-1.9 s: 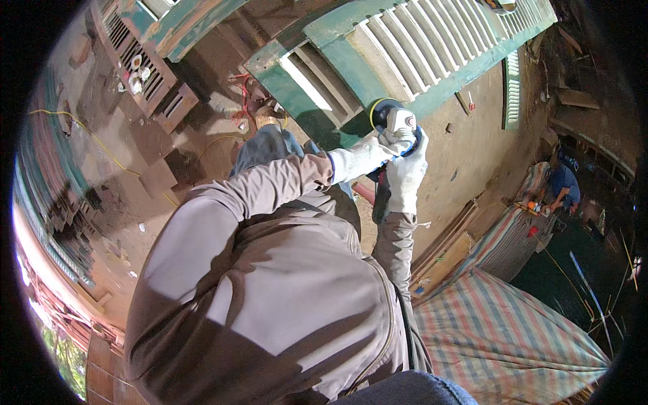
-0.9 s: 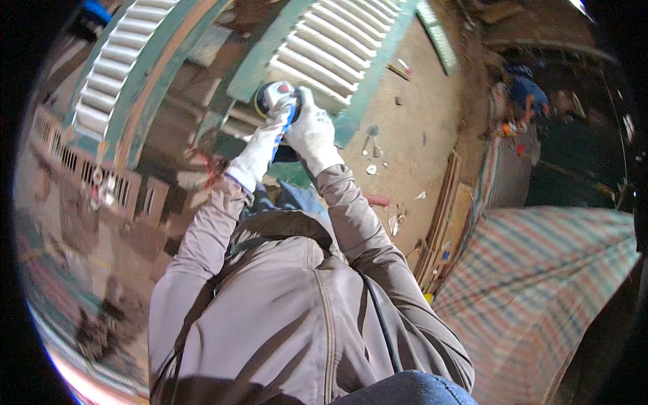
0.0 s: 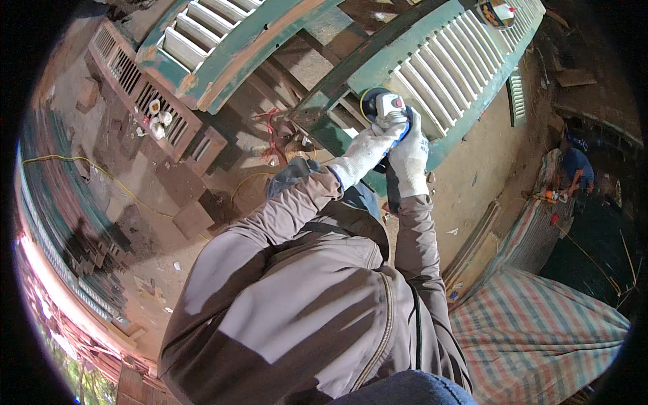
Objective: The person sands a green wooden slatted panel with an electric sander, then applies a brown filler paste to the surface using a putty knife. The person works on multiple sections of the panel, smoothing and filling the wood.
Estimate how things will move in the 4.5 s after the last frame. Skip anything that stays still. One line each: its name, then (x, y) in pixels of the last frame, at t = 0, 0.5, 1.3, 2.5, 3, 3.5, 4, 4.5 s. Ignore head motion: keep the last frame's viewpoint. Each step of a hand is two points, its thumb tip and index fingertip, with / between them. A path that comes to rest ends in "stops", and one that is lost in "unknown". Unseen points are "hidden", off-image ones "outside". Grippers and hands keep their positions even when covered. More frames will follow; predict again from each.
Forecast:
electric disc sander: (388, 113) (397, 111) (380, 94) (428, 159) (419, 139) (389, 106) (424, 151) (424, 158)
left hand: (398, 126)/(397, 130) (405, 131)/(409, 127) (394, 111)/(393, 114) (417, 176)/(418, 175) (421, 160)/(422, 162) (400, 124)/(394, 132) (418, 176)/(417, 176) (426, 182)/(419, 183)
right hand: (384, 123)/(408, 106) (386, 121)/(415, 106) (380, 102)/(402, 87) (419, 165)/(443, 159) (414, 144)/(436, 140) (386, 116)/(411, 107) (415, 158)/(441, 154) (418, 167)/(442, 159)

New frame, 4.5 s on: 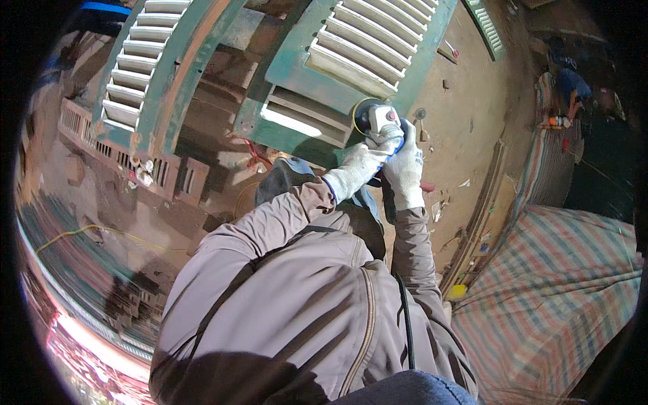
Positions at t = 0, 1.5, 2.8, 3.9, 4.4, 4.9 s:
electric disc sander: (382, 124) (431, 83) (417, 97) (444, 56) (462, 7) (455, 12)
left hand: (393, 148)/(387, 151) (453, 85)/(450, 86) (440, 100)/(431, 90) (468, 57)/(461, 56) (482, 10)/(479, 10) (472, 15)/(467, 12)
right hand: (375, 136)/(402, 119) (442, 91)/(436, 67) (430, 104)/(415, 75) (458, 63)/(448, 41) (473, 14)/outside (469, 21)/outside

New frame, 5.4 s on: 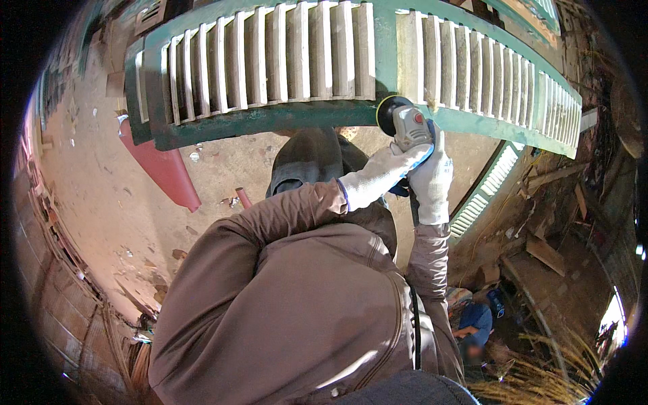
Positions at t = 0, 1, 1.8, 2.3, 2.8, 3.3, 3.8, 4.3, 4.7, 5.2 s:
electric disc sander: (408, 127) (418, 139) (409, 129) (435, 141) (509, 152) (491, 146) (503, 147) (533, 151) (536, 144) (546, 158)
left hand: (423, 152)/(423, 155) (434, 163)/(433, 169) (424, 156)/(425, 163) (448, 167)/(448, 167) (521, 173)/(519, 177) (496, 169)/(498, 163) (510, 164)/(509, 163) (539, 165)/(537, 164) (542, 157)/(540, 157) (552, 174)/(550, 175)
right hand: (396, 143)/(432, 122) (406, 154)/(436, 134) (401, 147)/(433, 128) (432, 156)/(456, 138) (501, 163)/(517, 153) (491, 164)/(509, 145) (501, 162)/(515, 144) (532, 163)/(541, 148) (535, 156)/(545, 141) (544, 169)/(553, 157)

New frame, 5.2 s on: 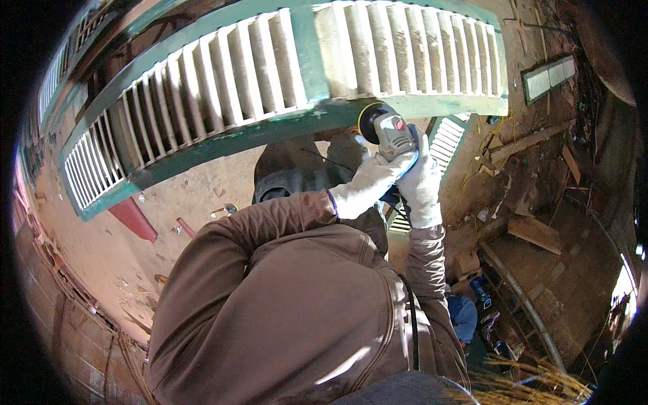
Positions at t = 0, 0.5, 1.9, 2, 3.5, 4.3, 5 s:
electric disc sander: (392, 133) (488, 131) (495, 132) (497, 133) (476, 133) (512, 120) (512, 111)
black power cord: (298, 161) (298, 161) (298, 161) (298, 161) (314, 166) (319, 161) (320, 159)
left hand: (408, 157)/(415, 157) (504, 150)/(500, 146) (507, 154)/(506, 156) (504, 153)/(499, 158) (295, 169)/(284, 175) (297, 165)/(285, 173) (296, 163)/(283, 172)
right hand: (386, 153)/(413, 125) (481, 140)/(500, 126) (486, 142)/(506, 129) (492, 142)/(508, 131) (465, 144)/(487, 127) (505, 123)/(517, 125) (506, 112)/(519, 112)

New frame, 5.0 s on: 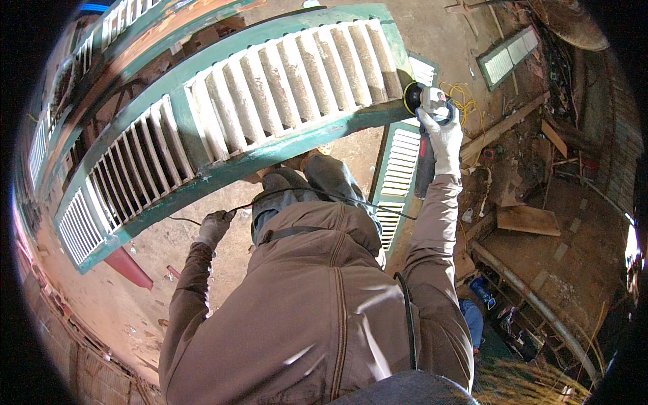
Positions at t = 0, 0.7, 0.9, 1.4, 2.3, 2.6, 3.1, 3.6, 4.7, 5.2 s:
electric disc sander: (431, 106) (435, 107) (434, 106) (422, 70) (410, 25) (409, 25) (414, 26) (410, 20) (372, 7) (339, 8)
black power cord: (239, 209) (241, 210) (240, 210) (240, 210) (236, 200) (235, 200) (236, 199) (238, 195) (232, 199) (228, 206)
left hand: (232, 212)/(225, 221) (233, 214)/(228, 222) (236, 214)/(229, 223) (237, 217)/(230, 226) (236, 209)/(230, 217) (236, 210)/(231, 218) (238, 209)/(233, 214) (239, 207)/(234, 211) (239, 211)/(237, 210) (238, 212)/(236, 217)
right hand: (420, 110)/(443, 104) (424, 113)/(448, 106) (421, 112)/(446, 104) (410, 72)/(436, 68) (396, 24)/(430, 20) (395, 26)/(425, 22) (401, 26)/(424, 25) (395, 19)/(419, 18) (360, 14)/(387, 1) (327, 19)/outside

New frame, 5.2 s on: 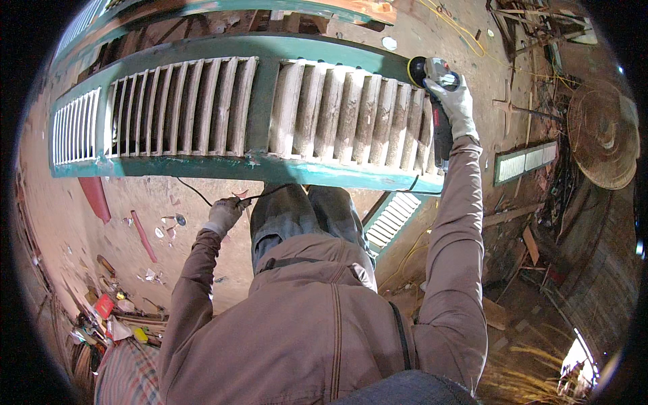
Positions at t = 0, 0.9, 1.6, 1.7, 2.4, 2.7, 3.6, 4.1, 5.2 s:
electric disc sander: (436, 77) (362, 46) (320, 38) (316, 37) (297, 42) (316, 36) (369, 45) (281, 26) (255, 38)
black power cord: (253, 197) (247, 220) (247, 220) (245, 219) (245, 220) (249, 220) (179, 241) (168, 221) (162, 206)
left hand: (246, 202)/(239, 204) (242, 222)/(236, 224) (239, 225)/(237, 219) (238, 223)/(235, 218) (236, 226)/(234, 219) (242, 225)/(238, 222) (175, 231)/(176, 233) (164, 224)/(161, 221) (157, 209)/(155, 207)
right hand: (425, 83)/(452, 77) (347, 58)/(378, 40) (301, 54)/(338, 23) (301, 53)/(332, 21) (280, 59)/(316, 25) (298, 49)/(333, 25) (357, 51)/(382, 42) (258, 40)/(301, 15) (237, 51)/(278, 27)

